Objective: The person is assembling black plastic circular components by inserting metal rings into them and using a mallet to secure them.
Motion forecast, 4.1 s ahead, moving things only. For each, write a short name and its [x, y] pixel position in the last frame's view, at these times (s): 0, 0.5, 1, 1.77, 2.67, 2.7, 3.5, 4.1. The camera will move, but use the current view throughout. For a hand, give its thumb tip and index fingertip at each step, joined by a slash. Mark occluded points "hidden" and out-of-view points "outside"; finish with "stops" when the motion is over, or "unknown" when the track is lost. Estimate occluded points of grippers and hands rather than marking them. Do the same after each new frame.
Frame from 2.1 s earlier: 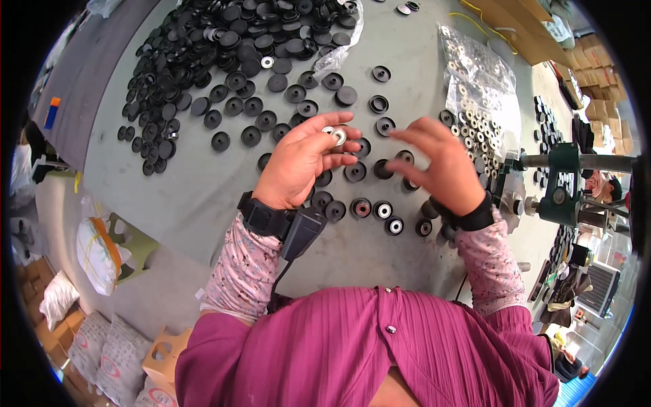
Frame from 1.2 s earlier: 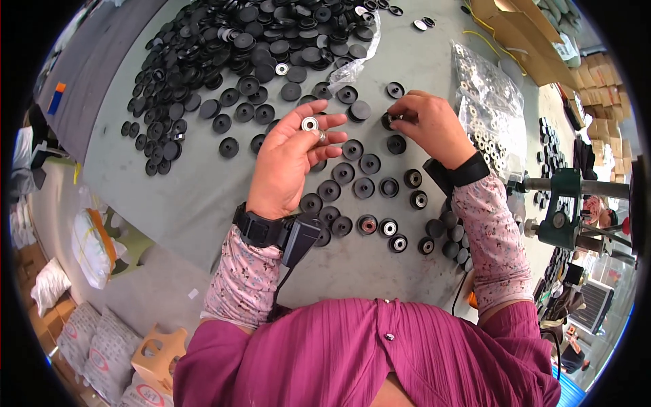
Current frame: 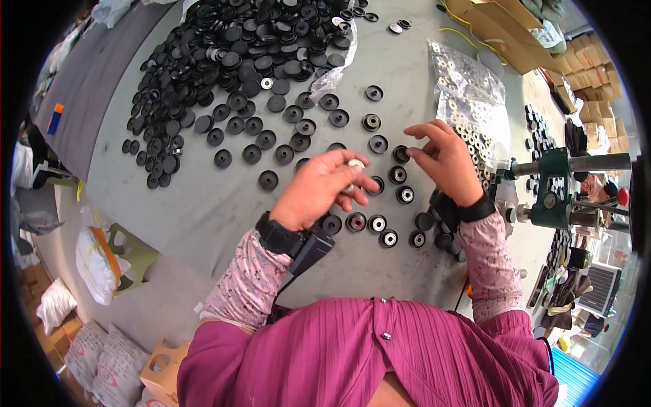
mallet with orange head and wooden handle: [470, 291] [470, 291] [470, 291] hidden [494, 257] [483, 247] [451, 135] [430, 192]
small metal rings: [355, 166] [359, 201] [356, 161] hidden hidden hidden hidden hidden
left hand: [360, 167]/[366, 161] [374, 191]/[385, 186] [353, 161]/[367, 157] [358, 169]/[358, 157] [336, 180]/[335, 162] [331, 178]/[331, 161] [329, 182]/[333, 161] [310, 170]/[314, 147]
right hand: [413, 153]/[409, 134] [411, 178]/[408, 161] [400, 157]/[401, 144] [387, 194]/[383, 178] [477, 290]/[482, 278] [470, 287]/[476, 274] [457, 193]/[463, 199] [436, 246]/[446, 233]

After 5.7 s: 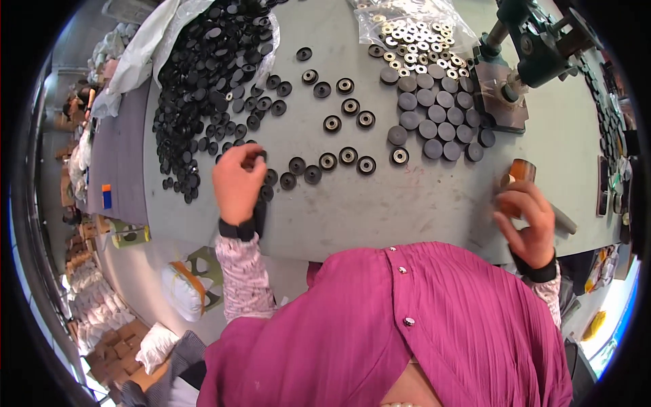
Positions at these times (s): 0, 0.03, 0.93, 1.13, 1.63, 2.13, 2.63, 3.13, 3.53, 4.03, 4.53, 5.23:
black round cap with metal ring: [400, 157] [400, 157] [398, 156] [396, 151] hidden hidden hidden hidden [400, 181] stops
black round cap with metal ring: [366, 165] [366, 165] [366, 165] [366, 165] [366, 165] [373, 166] [382, 180] stops
black round cap with metal ring: [348, 156] [348, 156] [348, 156] [348, 156] [348, 156] [348, 156] [348, 156] [360, 143] [373, 149] hidden hidden hidden
black round plastic cap: [312, 174] [312, 174] [313, 173] [314, 173] [364, 193] hidden hidden hidden hidden hidden hidden hidden
left hand: [271, 163]/[267, 152] [274, 162]/[271, 152] [358, 179]/[354, 160] [328, 177]/[319, 160] [356, 194]/[359, 185] [332, 181]/[319, 163] [344, 185]/[345, 177] [297, 187]/[284, 170] [293, 186]/[288, 176] [309, 178]/[304, 170] [270, 179]/[261, 177] [315, 168]/[308, 150]
right hand: [500, 215]/[507, 196] [488, 212]/[490, 198] [405, 170]/[400, 147] [405, 165]/[399, 144] [390, 209]/[377, 182] [385, 180]/[373, 156] [390, 194]/[375, 166] [369, 153]/[362, 136] [388, 156]/[381, 140] [345, 172]/[331, 153] [314, 163]/[318, 157] [318, 184]/[318, 173]

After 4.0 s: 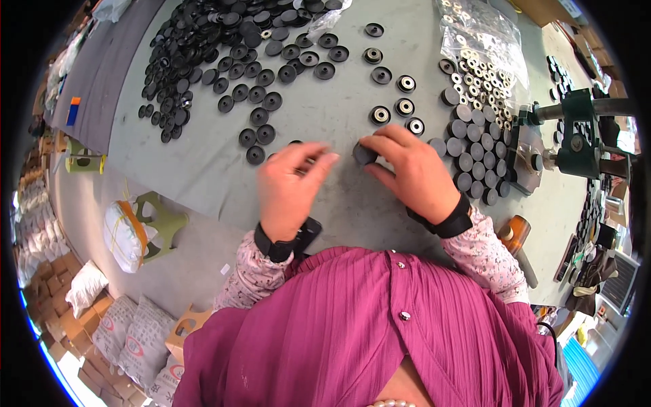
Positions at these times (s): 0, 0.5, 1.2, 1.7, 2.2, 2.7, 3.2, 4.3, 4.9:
black round cap with reddish metal ring: [364, 153] hidden hidden [374, 167] [374, 167] [374, 167] [374, 167] hidden hidden
left hand: [335, 162]/[328, 150] [281, 144]/[269, 139] [348, 154]/[342, 130] [279, 160]/[274, 148] [282, 159]/[276, 146] [272, 153]/[256, 131] [247, 132]/[251, 126] [261, 89]/[247, 82] [265, 97]/[247, 85]
right hand: [376, 170]/[371, 146] [334, 145]/[338, 139] [344, 172]/[344, 160] [431, 147]/[436, 122] [405, 115]/[407, 100] [412, 120]/[409, 100] [410, 120]/[410, 105] [519, 403]/[518, 405] [499, 293]/[503, 293]

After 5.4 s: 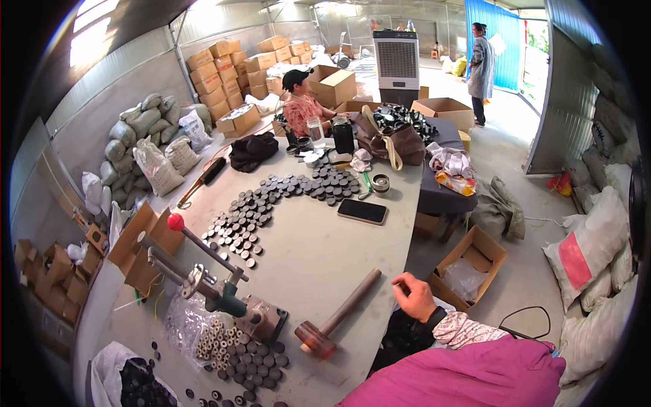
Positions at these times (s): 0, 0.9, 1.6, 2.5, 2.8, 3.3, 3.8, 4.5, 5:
black round plastic cap: hidden [307, 384] hidden [357, 359] [346, 365] [346, 364] [348, 365] [350, 365] [353, 352]
left hand: outside [305, 396]/[315, 398] outside/[306, 397] [304, 405]/[311, 396] [325, 406]/[328, 399] [321, 406]/[327, 399] [319, 405]/[324, 398] [319, 406]/[325, 399] [316, 403]/[321, 395]
right hand: [396, 287]/[395, 283] [317, 390]/[300, 382] [439, 131]/[445, 125] [357, 372]/[348, 358] [344, 375]/[337, 362] [344, 374]/[337, 361] [347, 373]/[339, 361] [348, 374]/[341, 362] [396, 152]/[398, 150]

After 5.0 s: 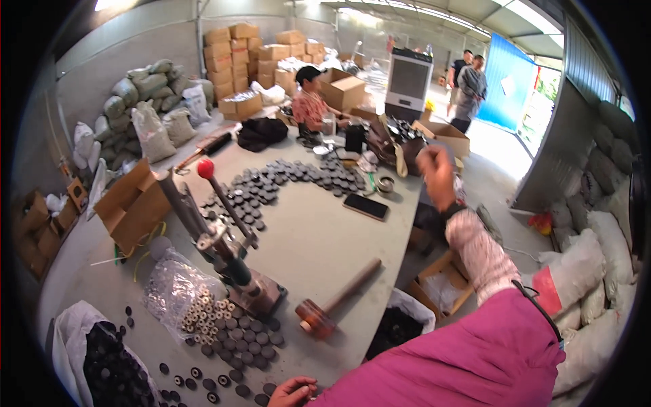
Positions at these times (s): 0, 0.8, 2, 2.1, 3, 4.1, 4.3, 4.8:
black round cap with metal ring: hidden hidden [214, 394] [214, 394] [213, 401] [207, 399] [205, 398] [196, 394]
black round plastic cap: [349, 338] [357, 317] [338, 353] [336, 355] [227, 377] [218, 367] [216, 364] [197, 366]
left hand: [308, 387]/[314, 378] [307, 394]/[311, 380] outside outside [227, 395]/[214, 390] [212, 401]/[207, 391] [217, 403]/[201, 386] [196, 392]/[199, 385]
right hand: [420, 156]/[422, 156] [353, 323]/[353, 310] [348, 355]/[329, 349] [350, 356]/[329, 352] [237, 376]/[223, 373] [224, 389]/[212, 385] [223, 368]/[212, 364] [208, 366]/[197, 361]

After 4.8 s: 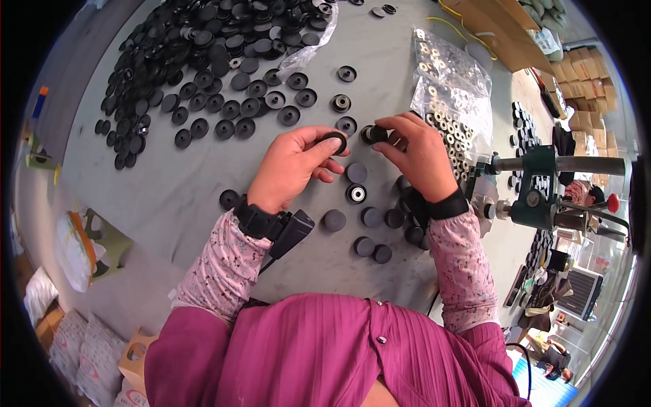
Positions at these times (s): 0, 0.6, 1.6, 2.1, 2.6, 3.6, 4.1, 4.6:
black round cap with metal ring: [341, 103] [341, 103] [341, 103] [341, 103] [341, 103] [341, 103] [326, 153] [322, 153]
black round plastic cap: [229, 199] [229, 199] [229, 199] [229, 199] [229, 199] [268, 193] [243, 159] [243, 159]
left hand: [337, 140]/[344, 138] [332, 139]/[336, 135] [340, 173]/[348, 155] [328, 168]/[341, 151] [336, 172]/[340, 155] [278, 221]/[267, 183] [324, 176]/[325, 142] [309, 156]/[317, 135]
right hand: [381, 150]/[381, 130] [376, 146]/[376, 124] [391, 176]/[382, 154] [369, 207]/[364, 183] [360, 201]/[359, 183] [351, 174]/[347, 150] [361, 149]/[357, 130] [331, 167]/[325, 148]

